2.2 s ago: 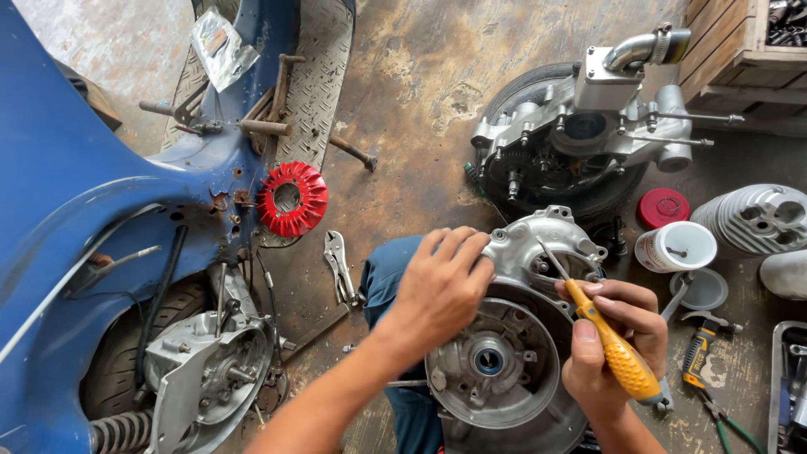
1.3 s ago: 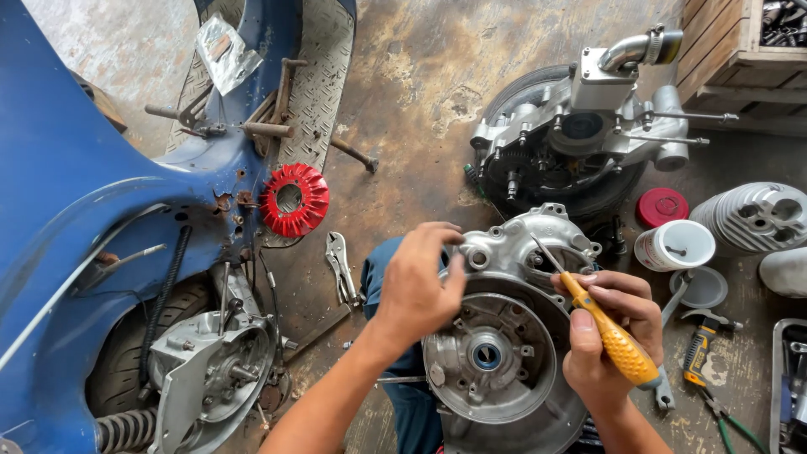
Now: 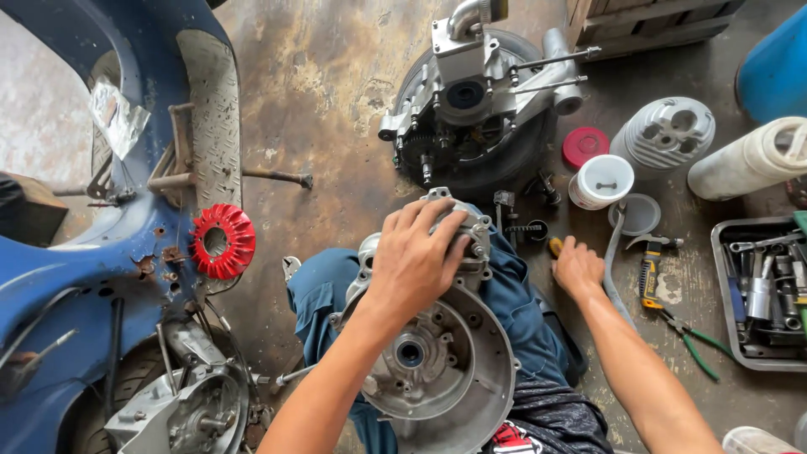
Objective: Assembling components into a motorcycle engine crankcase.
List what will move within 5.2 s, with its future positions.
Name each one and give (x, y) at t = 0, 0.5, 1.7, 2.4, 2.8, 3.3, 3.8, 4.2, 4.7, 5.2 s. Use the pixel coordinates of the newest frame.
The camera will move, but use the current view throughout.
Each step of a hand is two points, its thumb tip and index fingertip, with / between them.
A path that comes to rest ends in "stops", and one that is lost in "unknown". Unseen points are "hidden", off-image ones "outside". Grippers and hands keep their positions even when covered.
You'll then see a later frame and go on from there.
silver crankcase half: (429, 328) (429, 327) (435, 344) stops
yellow-handled screwdriver: (556, 247) hidden hidden hidden hidden hidden hidden hidden hidden (549, 290)
kickstart shaft with toothed quadrant gear: (525, 232) (525, 219) (368, 260) (357, 280) (355, 299) (355, 302) (356, 312) (320, 321) (403, 307) (375, 322)
left hand: (467, 236)/(464, 210) (461, 230)/(464, 207) (455, 284)/(446, 241) (436, 274)/(433, 249) (427, 279)/(428, 253) (427, 281)/(425, 257) (431, 288)/(428, 261) (423, 282)/(417, 260) (453, 278)/(456, 257) (451, 283)/(448, 260)
right hand: (557, 260)/(572, 247) (524, 227)/(527, 220) (502, 250)/(516, 235) (481, 267)/(492, 268) (471, 273)/(479, 277) (470, 274)/(493, 274) (466, 275)/(495, 270) (500, 298)/(496, 245) (551, 207)/(525, 251) (524, 261)/(500, 242)

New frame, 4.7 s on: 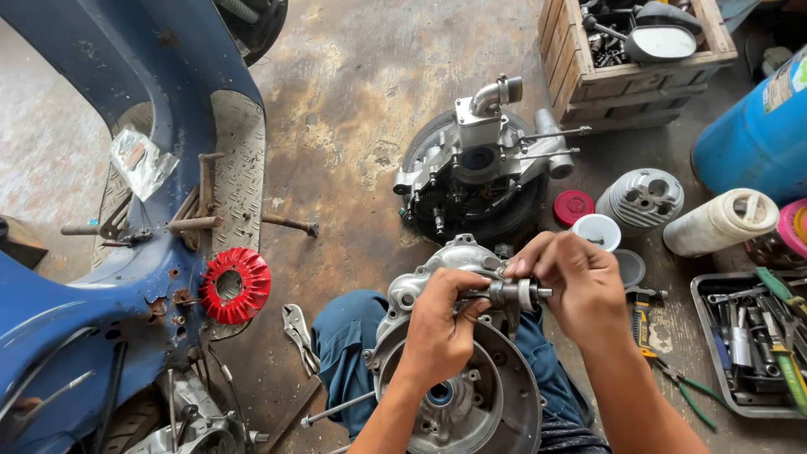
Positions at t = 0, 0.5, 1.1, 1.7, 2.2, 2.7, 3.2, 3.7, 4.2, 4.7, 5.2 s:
silver crankcase half: (462, 376) (462, 376) (462, 376) (447, 381) (458, 362) (433, 367) (436, 360) (354, 301) (363, 280) (374, 273) (370, 276)
kickstart shaft with toothed quadrant gear: (507, 294) (501, 295) (437, 336) (484, 305) (466, 332) (459, 347) (573, 321) (548, 269) (486, 278) (468, 262) (451, 249)
left hand: (479, 306)/(485, 285) (483, 307)/(482, 286) (413, 358)/(408, 335) (392, 419)/(381, 390) outside/(424, 420) (464, 445)/(437, 406) (483, 412)/(441, 356) (338, 305)/(343, 268) (322, 317)/(326, 291) (309, 330)/(315, 308) (279, 298)/(286, 278)
right hand: (570, 240)/(547, 279) (542, 290)/(519, 274) (464, 333)/(457, 310) (525, 289)/(516, 292) (501, 318)/(492, 319) (492, 332)/(482, 339) (650, 324)/(609, 303) (583, 287)/(591, 254) (517, 276)/(517, 267) (497, 254)/(494, 250) (476, 225)/(462, 231)

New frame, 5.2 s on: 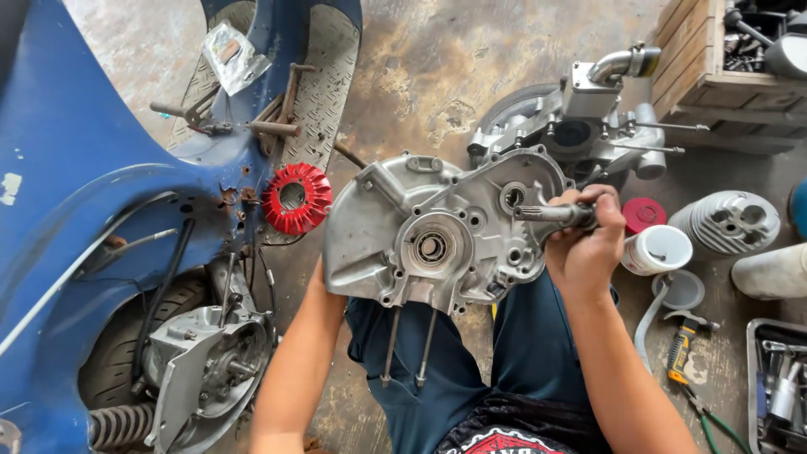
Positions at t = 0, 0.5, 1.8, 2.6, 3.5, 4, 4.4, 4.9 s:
silver crankcase half: (435, 231) (428, 223) (435, 226) (471, 238) (477, 225) (475, 223) (470, 223) (460, 226)
kickstart shaft with toothed quadrant gear: (570, 216) (542, 203) (532, 212) (596, 268) (540, 311) (517, 304) stops
left hand: (352, 225)/(361, 207) (346, 201)/(354, 186) (462, 278)/(449, 246) (451, 292)/(457, 264) (459, 304)/(460, 249) (462, 297)/(459, 247) (463, 297)/(457, 246) (451, 275)/(452, 246)
right hand: (611, 196)/(590, 200) (576, 183)/(558, 188) (574, 197)/(555, 202) (628, 276)/(647, 261) (534, 337)/(530, 317) (505, 334)/(498, 311) (501, 327)/(491, 296) (506, 326)/(510, 288)

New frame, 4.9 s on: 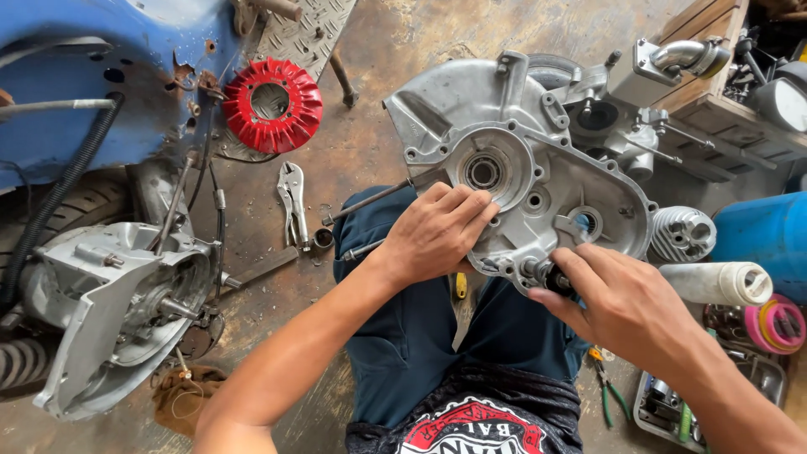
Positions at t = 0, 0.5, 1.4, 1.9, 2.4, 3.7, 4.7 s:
kickstart shaft with toothed quadrant gear: (552, 271) (547, 267) (533, 258) (541, 265) (538, 273) (531, 262) (536, 263)
left hand: (481, 229)/(495, 197) (472, 252)/(491, 199) (472, 238)/(493, 198) (464, 256)/(491, 198) (487, 253)/(486, 205) (466, 251)/(482, 204) (459, 303)/(481, 264)
right hand: (537, 293)/(558, 254) (528, 289)/(556, 253) (539, 300)/(520, 266) (548, 309)/(545, 236) (521, 294)/(534, 257) (516, 290)/(535, 251) (530, 296)/(533, 246)

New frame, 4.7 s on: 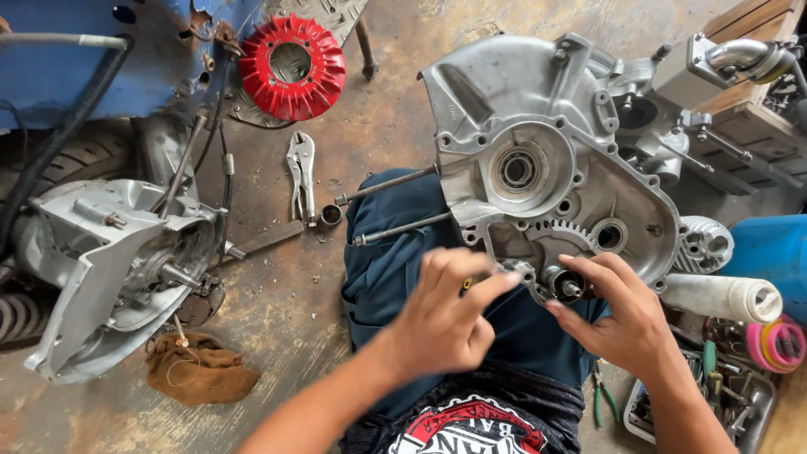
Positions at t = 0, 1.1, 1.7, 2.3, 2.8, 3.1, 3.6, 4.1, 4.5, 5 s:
silver crankcase half: (542, 170) (542, 173) (540, 173) (538, 173) (534, 172) (531, 171) (567, 122) (584, 120) (538, 130) (526, 122)
kickstart shaft with toothed quadrant gear: (564, 274) (563, 276) (562, 276) (555, 281) (546, 283) (537, 283) (533, 267) (538, 251) (524, 252) (527, 245)
left hand: (481, 309)/(513, 272) (511, 250)/(530, 246) (517, 260)/(522, 262) (510, 259)/(523, 245) (486, 247)/(507, 224) (482, 239)/(495, 217) (506, 221)/(505, 203) (455, 243)/(481, 206) (453, 231)/(418, 233) (444, 230)/(420, 221)
right hand: (552, 308)/(563, 256) (549, 301)/(568, 260) (549, 300)/(568, 261) (542, 304)/(561, 265) (531, 303)/(555, 266) (519, 304)/(546, 268) (509, 281)/(551, 249) (520, 260)/(558, 234) (507, 269)/(539, 248) (513, 268)/(539, 248)

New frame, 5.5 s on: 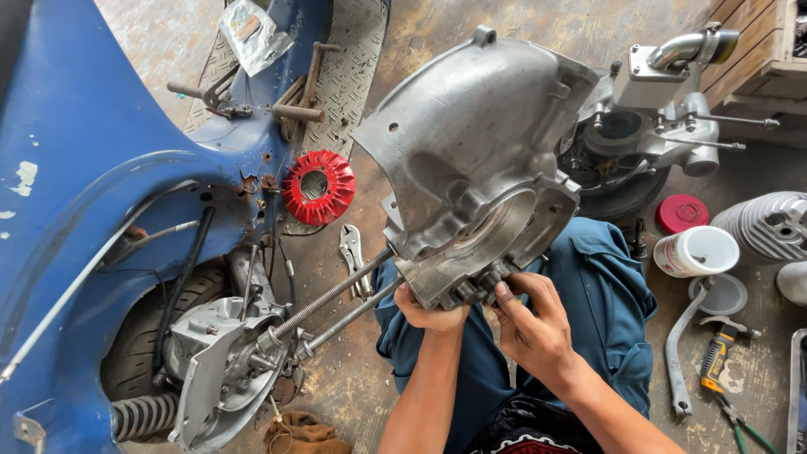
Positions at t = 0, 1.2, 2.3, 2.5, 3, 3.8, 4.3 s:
silver crankcase half: (477, 173) (457, 174) (459, 173) (455, 171) (493, 177) (504, 182) (502, 181)
left hand: (455, 272)/(412, 280) (394, 273)/(406, 259) (393, 269)/(410, 255) (387, 264)/(403, 249) (406, 236)/(427, 240) (419, 217)/(444, 222) (419, 216)/(443, 221)
right hand: (503, 303)/(495, 284) (481, 292)/(494, 258) (493, 294)/(504, 272) (488, 300)/(499, 268) (534, 259)/(554, 213) (513, 244)/(515, 207) (508, 250)/(514, 205)

